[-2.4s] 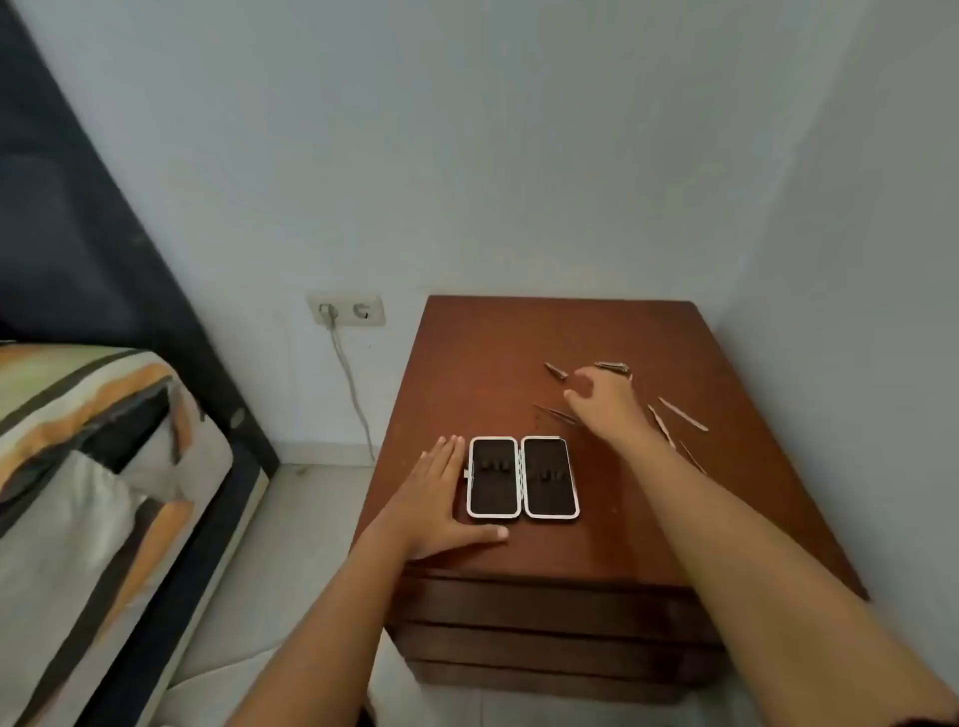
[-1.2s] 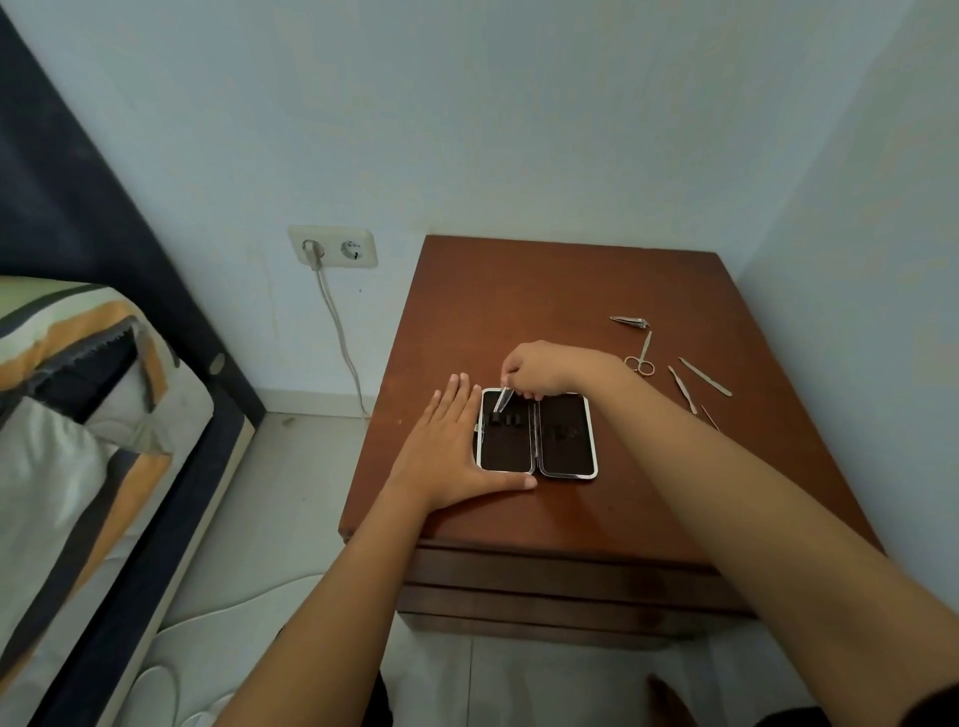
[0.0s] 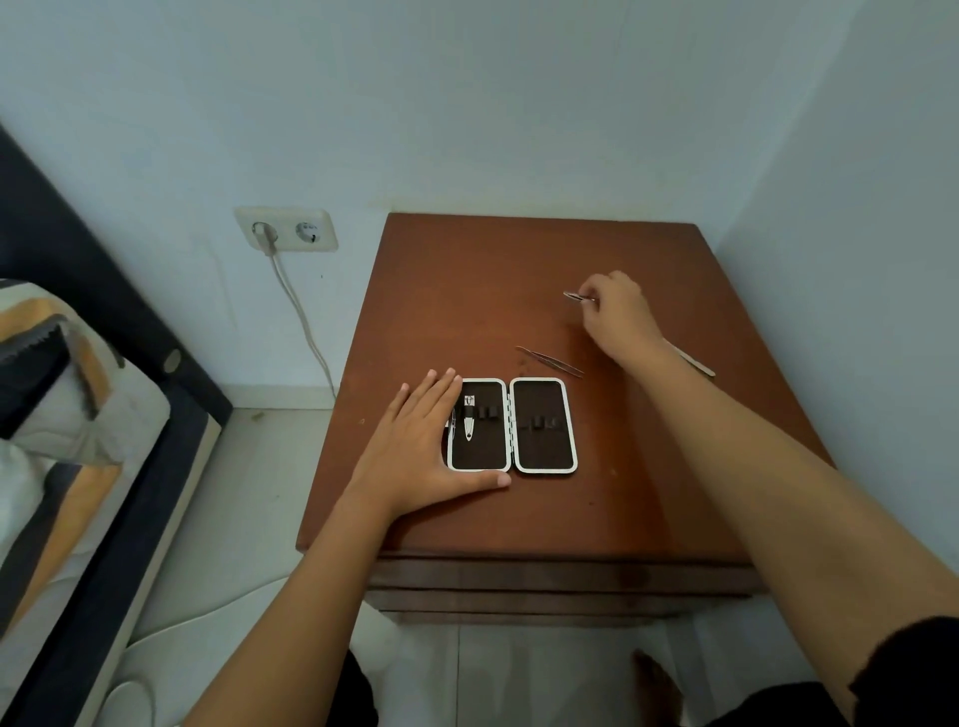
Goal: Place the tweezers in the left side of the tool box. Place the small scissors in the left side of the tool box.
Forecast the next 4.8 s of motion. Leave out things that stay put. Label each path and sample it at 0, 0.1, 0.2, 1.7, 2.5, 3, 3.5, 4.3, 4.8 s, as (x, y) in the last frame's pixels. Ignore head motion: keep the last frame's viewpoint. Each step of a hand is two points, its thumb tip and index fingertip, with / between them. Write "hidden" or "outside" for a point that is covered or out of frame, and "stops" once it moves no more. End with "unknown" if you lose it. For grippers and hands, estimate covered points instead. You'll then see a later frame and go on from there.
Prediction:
slanted silver nail clipper: (580, 297) (542, 300) (513, 334) (497, 417) stops
small scissors: (623, 335) (623, 335) (623, 335) (592, 334) (498, 458) (504, 469) (505, 466) (488, 442) (489, 441)
left hand: (510, 480)/(464, 368) (511, 479)/(462, 367) (512, 476)/(461, 367) (509, 476)/(457, 365) (496, 485)/(455, 390) (485, 488)/(454, 397) (486, 481)/(454, 396) (485, 488)/(455, 398) (490, 491)/(455, 394)
right hand: (591, 299)/(583, 299) (555, 301)/(545, 302) (522, 320)/(519, 322) (608, 339)/(615, 355) (514, 464)/(528, 479) (517, 482)/(546, 497) (521, 483)/(548, 499) (501, 474)/(492, 460) (576, 375)/(575, 370)

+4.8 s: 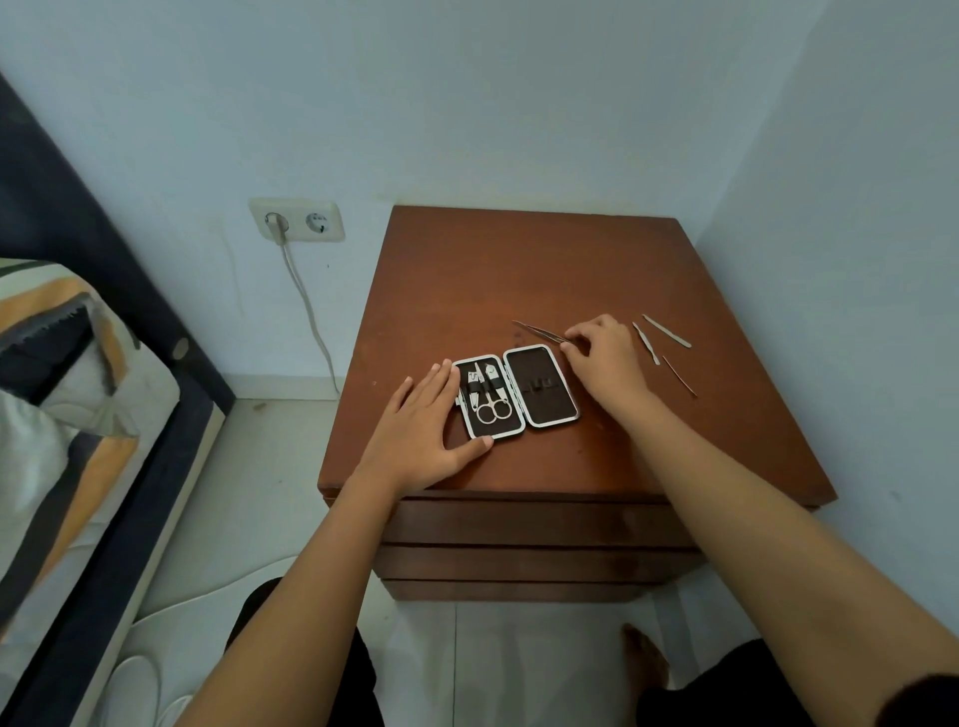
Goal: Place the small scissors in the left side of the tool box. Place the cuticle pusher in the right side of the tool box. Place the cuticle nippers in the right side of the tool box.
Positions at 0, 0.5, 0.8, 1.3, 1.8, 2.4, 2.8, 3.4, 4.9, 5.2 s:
metal tweezers: (542, 333) (552, 324) (554, 333) (540, 347) (538, 386) stops
flat metal nail file: (668, 331) (668, 331) (668, 331) (668, 331) (668, 331) (668, 331) (668, 331) (665, 329) (536, 409) (534, 406)
right hand: (567, 345)/(567, 342) (589, 308)/(581, 314) (571, 302)/(560, 310) (536, 307)/(532, 317) (517, 360)/(516, 349) (533, 401)/(535, 360) (535, 428)/(535, 382) (682, 337)/(686, 334) (547, 417)/(542, 411) (539, 413)/(534, 390)

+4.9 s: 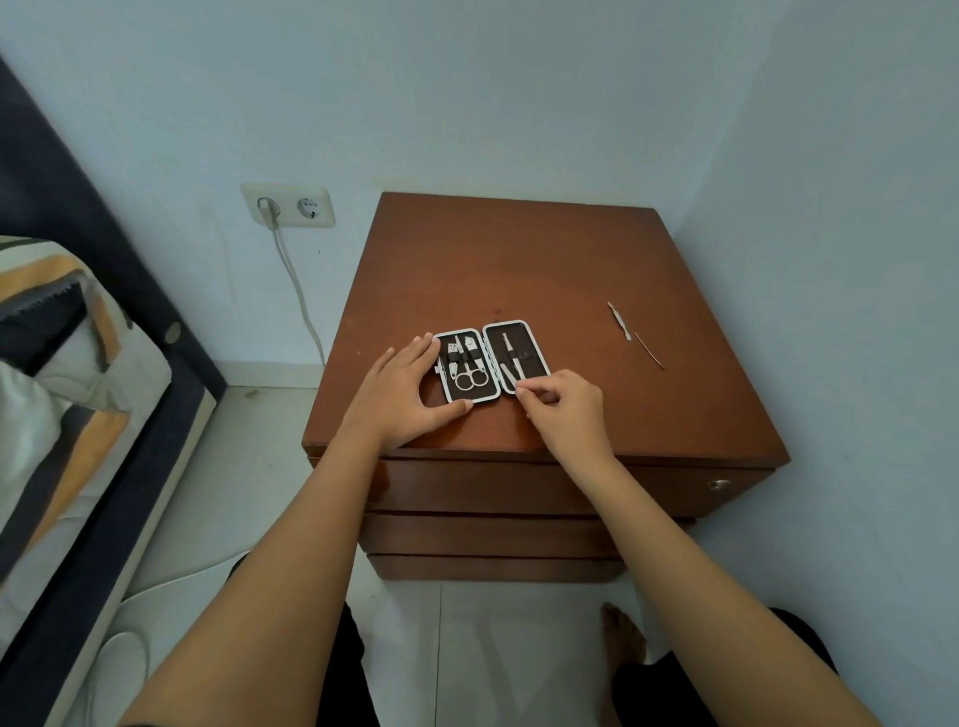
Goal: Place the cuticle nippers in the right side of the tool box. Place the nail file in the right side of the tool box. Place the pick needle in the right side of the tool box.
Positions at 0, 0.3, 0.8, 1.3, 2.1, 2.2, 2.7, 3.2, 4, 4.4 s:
metal cuticle trimmer: (619, 321) (619, 321) (619, 321) (587, 316) (541, 372) (540, 371) (533, 367) (527, 348) stops
thin metal pick needle: (649, 349) (649, 349) (649, 349) (649, 349) (649, 349) (649, 349) (649, 349) (649, 349) (643, 343) (629, 336)
right hand: (521, 383)/(517, 380) (513, 380)/(510, 361) (578, 337)/(572, 327) (608, 314)/(604, 324) (560, 377)/(553, 384) (557, 376)/(550, 383) (538, 366)/(538, 363) (522, 380)/(536, 352) (639, 340)/(653, 344) (636, 331)/(633, 343)

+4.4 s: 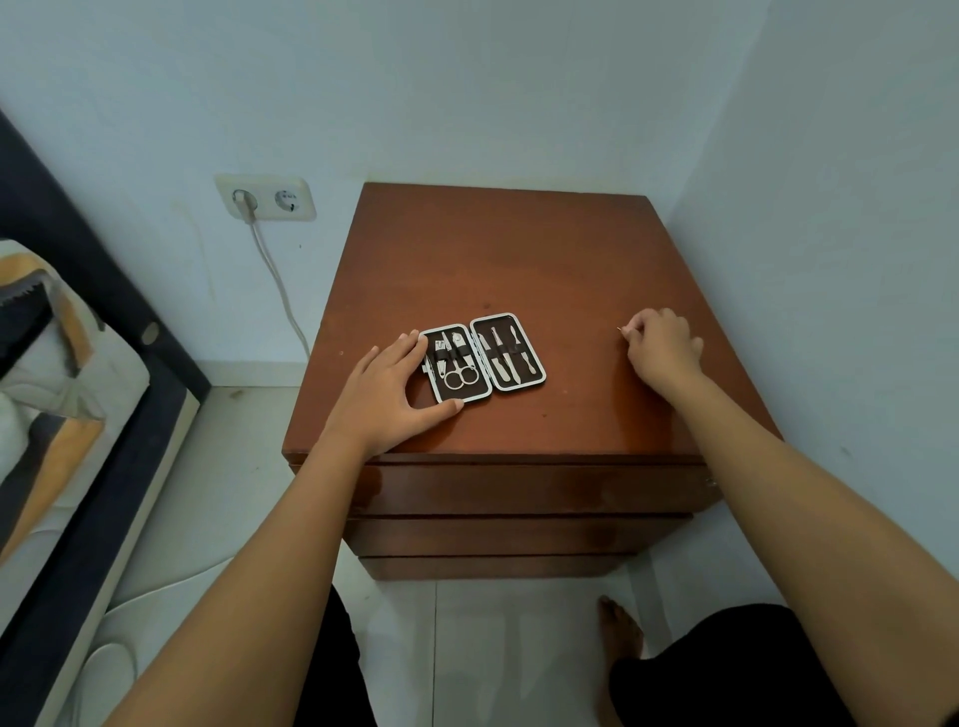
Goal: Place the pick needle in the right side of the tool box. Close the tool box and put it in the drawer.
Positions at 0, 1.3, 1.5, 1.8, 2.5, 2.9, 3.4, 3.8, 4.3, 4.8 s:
checkered manicure case: (482, 358) (482, 358) (482, 358) (482, 358) (482, 358) (482, 358) (483, 361) (505, 367) (502, 374) (506, 375)
thin metal pick needle: (623, 330) (533, 374) (534, 372) (526, 368) (519, 363) (511, 350) (516, 346) (516, 346) hidden hidden
left hand: (461, 403)/(426, 329) (461, 401)/(426, 328) (461, 401)/(425, 328) (461, 401)/(425, 327) (460, 400)/(424, 328) (461, 401)/(426, 329) (470, 407)/(428, 333) (475, 410)/(456, 364) (499, 388)/(460, 355) (459, 380)/(434, 355)
right hand: (630, 324)/(627, 337) (553, 383)/(550, 387) (554, 380)/(549, 386) (545, 377)/(542, 382) (530, 367)/(526, 367) (514, 379)/(520, 355) (548, 366)/(549, 381) (559, 324)/(554, 326) (537, 388)/(539, 381) (571, 381)/(570, 372)

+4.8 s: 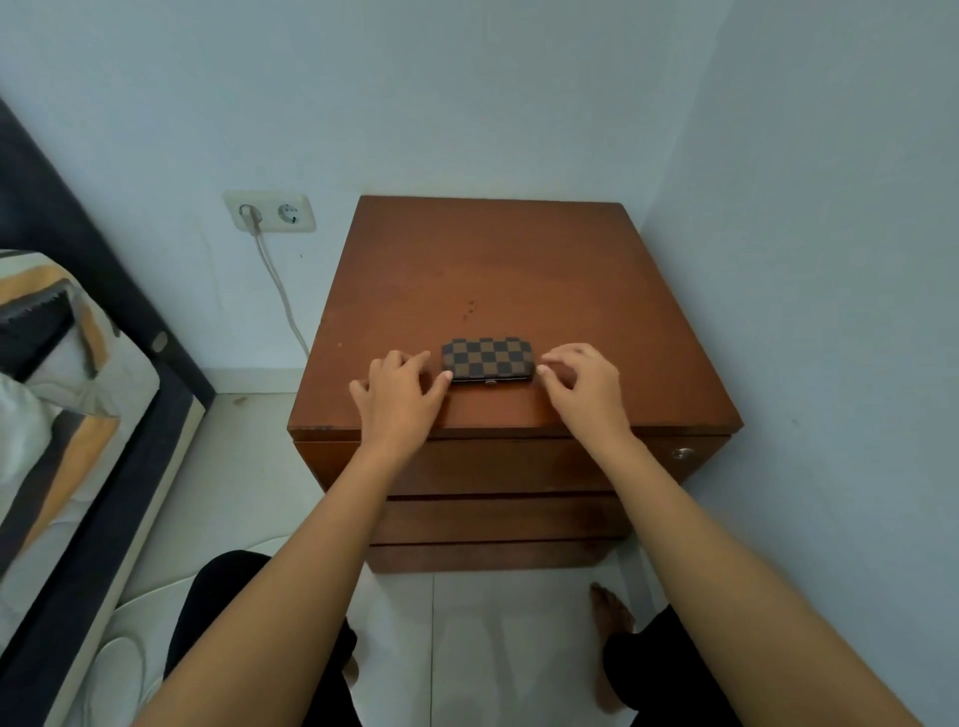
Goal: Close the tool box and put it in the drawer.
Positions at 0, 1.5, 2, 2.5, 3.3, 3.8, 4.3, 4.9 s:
checkered manicure case: (487, 360) (487, 360) (487, 360) (479, 372) (500, 513) (585, 713) (585, 713) hidden
wooden drawer with lock: (511, 465) (526, 610) (526, 606) (526, 606) (526, 606) (526, 606) (522, 543) (514, 465)
left hand: (444, 364)/(422, 344) (259, 594)/(270, 572) (411, 389)/(382, 350) (415, 378)/(391, 339) (411, 383)/(389, 348) (469, 515)/(432, 450) (499, 538)/(449, 430) (485, 444)/(446, 397)
right hand: (544, 364)/(544, 356) (807, 577)/(796, 557) (552, 390)/(553, 346) (461, 390)/(465, 337) (493, 534)/(489, 476) (516, 595)/(513, 518) (539, 540)/(546, 445) (526, 463)/(536, 405)

